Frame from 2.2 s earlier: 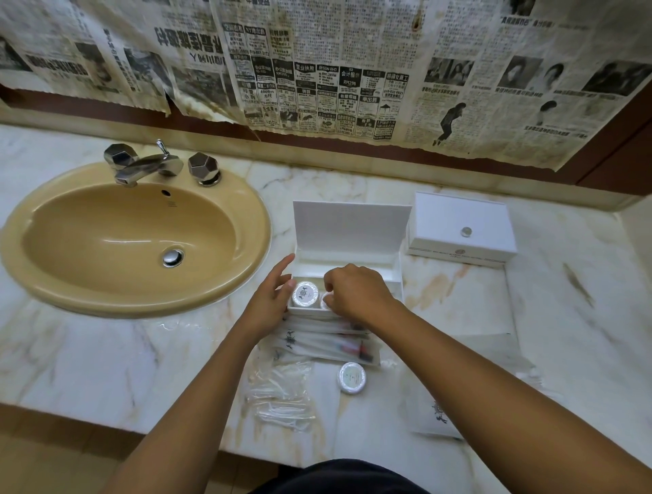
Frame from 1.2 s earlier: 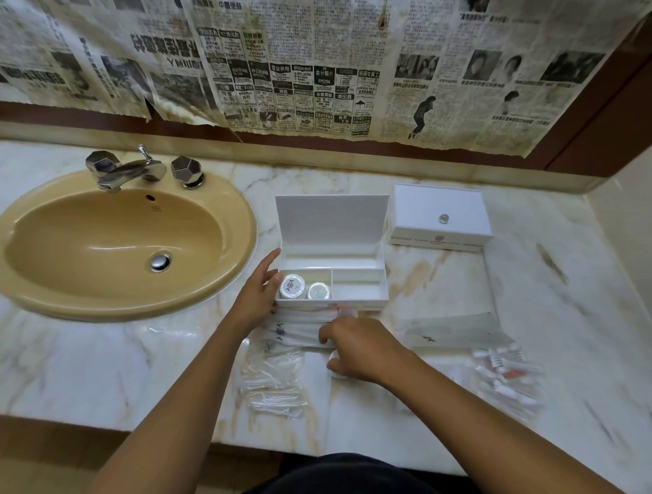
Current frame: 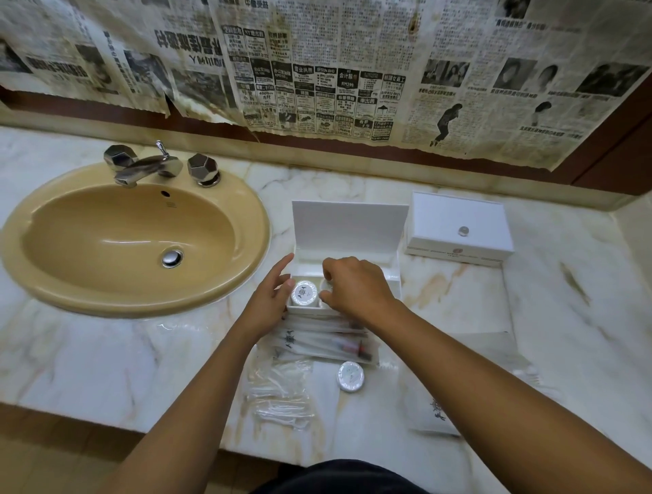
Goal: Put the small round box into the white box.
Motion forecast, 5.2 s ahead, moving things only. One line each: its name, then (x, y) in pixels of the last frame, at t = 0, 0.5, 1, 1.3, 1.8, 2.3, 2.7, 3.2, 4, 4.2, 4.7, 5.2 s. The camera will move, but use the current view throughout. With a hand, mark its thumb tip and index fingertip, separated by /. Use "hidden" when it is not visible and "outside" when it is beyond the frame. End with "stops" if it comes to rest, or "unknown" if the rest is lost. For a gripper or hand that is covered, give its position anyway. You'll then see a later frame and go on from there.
small round box: (350, 376) (350, 376) (350, 376) (350, 376) (342, 376) (326, 336) (330, 290) (325, 297) (330, 297) (330, 297) (330, 297) hidden
small round box: hidden hidden hidden hidden hidden (350, 378) (350, 378) (350, 378) (345, 376) (344, 375) (337, 374) (331, 293)
right hand: (323, 286)/(329, 277) (329, 289)/(330, 287) (331, 308)/(324, 297) (343, 358)/(339, 347) (361, 374)/(347, 362) (320, 343)/(325, 321) (322, 292)/(334, 276) (321, 291)/(326, 284) (341, 376)/(338, 354) (353, 370)/(342, 356) (349, 383)/(345, 370) (326, 294)/(331, 275)

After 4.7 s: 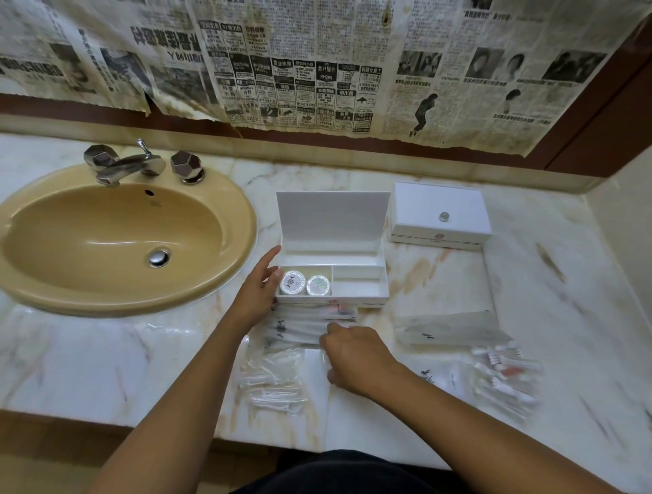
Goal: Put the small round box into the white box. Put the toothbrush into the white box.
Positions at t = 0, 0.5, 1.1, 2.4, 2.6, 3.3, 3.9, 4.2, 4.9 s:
small round box: (328, 359) (318, 280) (314, 285) (318, 286) (318, 286) hidden hidden hidden hidden
small round box: hidden (339, 361) (339, 361) (327, 363) (313, 328) (316, 283) stops
right hand: (340, 366)/(335, 354) (313, 281)/(318, 263) (301, 289)/(316, 280) (331, 371)/(313, 358) (307, 339)/(298, 322) (309, 281)/(313, 277) (314, 298)/(319, 295) (306, 352)/(311, 336) (324, 338)/(316, 338)

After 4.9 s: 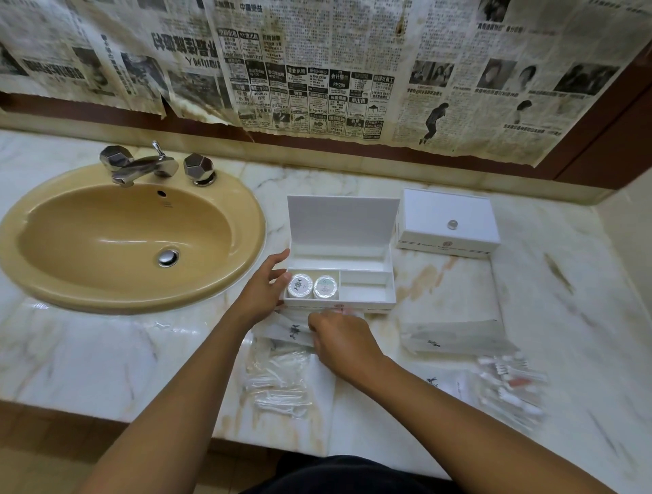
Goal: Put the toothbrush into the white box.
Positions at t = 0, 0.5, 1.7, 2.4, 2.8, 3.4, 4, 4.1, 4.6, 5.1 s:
wrapped toothbrush: (300, 324) (319, 280) (312, 253) (335, 258) (335, 258) (335, 258) (335, 258) (335, 258) hidden hidden
wrapped toothbrush: hidden (307, 309) (307, 309) (307, 309) (299, 322) (303, 317) (326, 273) (329, 264) (332, 253) (330, 257)
right hand: (330, 342)/(322, 341) (334, 268)/(323, 269) (306, 263)/(325, 273) (310, 319)/(308, 317) (336, 325)/(321, 322) (329, 310)/(323, 316) (356, 256)/(354, 259) (359, 248)/(357, 251) (366, 259)/(360, 267) (351, 255)/(347, 257)

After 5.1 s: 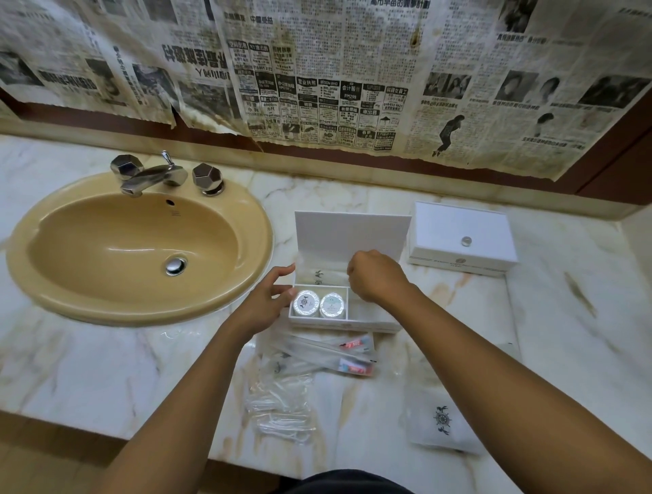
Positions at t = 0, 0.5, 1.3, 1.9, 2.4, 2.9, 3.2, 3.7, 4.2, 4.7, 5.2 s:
wrapped toothbrush: (326, 352) (326, 352) (307, 351) (314, 331) (334, 267) (328, 273) (329, 275) (338, 276) (349, 278) stops
wrapped toothbrush: (308, 362) (308, 362) (308, 362) (308, 362) (308, 362) (308, 362) (308, 362) (308, 362) (308, 362) (311, 375) (311, 353)
right hand: (359, 272)/(355, 273) (305, 283)/(318, 290) (320, 358)/(315, 342) (337, 324)/(324, 319) (365, 267)/(349, 260) (367, 273)/(350, 275) (346, 273)/(352, 284) (314, 287)/(335, 282) (301, 357)/(297, 332) (343, 356)/(331, 351) (338, 328)/(324, 325)

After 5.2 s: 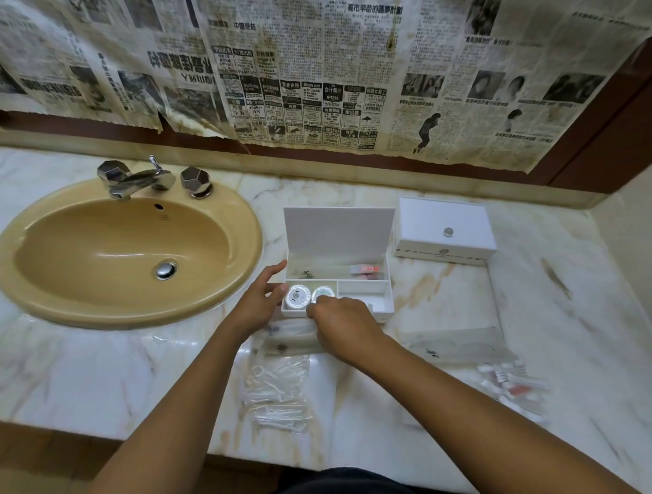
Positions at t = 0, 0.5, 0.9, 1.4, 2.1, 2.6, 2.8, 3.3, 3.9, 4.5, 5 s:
wrapped toothbrush: (304, 328) (318, 266) (322, 265) (323, 266) (334, 268) (340, 270) (340, 270) (340, 270) (340, 270) hidden hidden
wrapped toothbrush: (297, 347) (297, 347) (297, 347) (297, 347) (297, 347) (297, 347) (297, 347) (300, 344) (308, 320) (321, 265) (322, 269)
right hand: (330, 318)/(316, 316) (351, 261)/(334, 258) (353, 270)/(342, 271) (350, 268)/(345, 267) (291, 281)/(302, 276) (300, 285)/(302, 273) (290, 314)/(283, 302) (327, 341)/(313, 336) (336, 303)/(326, 305) (351, 262)/(345, 269) (358, 270)/(350, 273)

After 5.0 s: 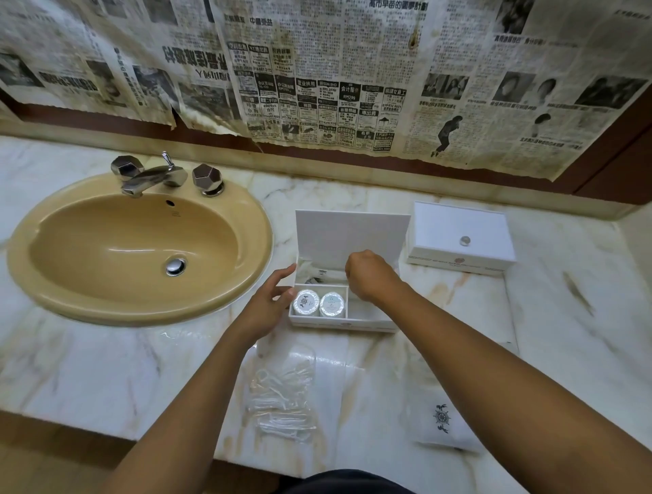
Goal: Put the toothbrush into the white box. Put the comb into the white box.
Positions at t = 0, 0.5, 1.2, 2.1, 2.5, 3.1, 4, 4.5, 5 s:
wrapped toothbrush: (332, 276) (340, 278) stops
pile of clear floss pick packets: (282, 401) (282, 401) (270, 400) (303, 375) (314, 376) stops
small clear plastic packet: hidden hidden hidden hidden (309, 346) (309, 337) (312, 316) (360, 295) (360, 305)
right hand: (369, 277)/(361, 281) (298, 289)/(315, 283) (268, 411)/(264, 374) (302, 384)/(295, 353) (333, 350)/(325, 349) (333, 332)/(321, 334) (333, 314)/(329, 315) (391, 287)/(373, 287) (386, 310)/(381, 311)

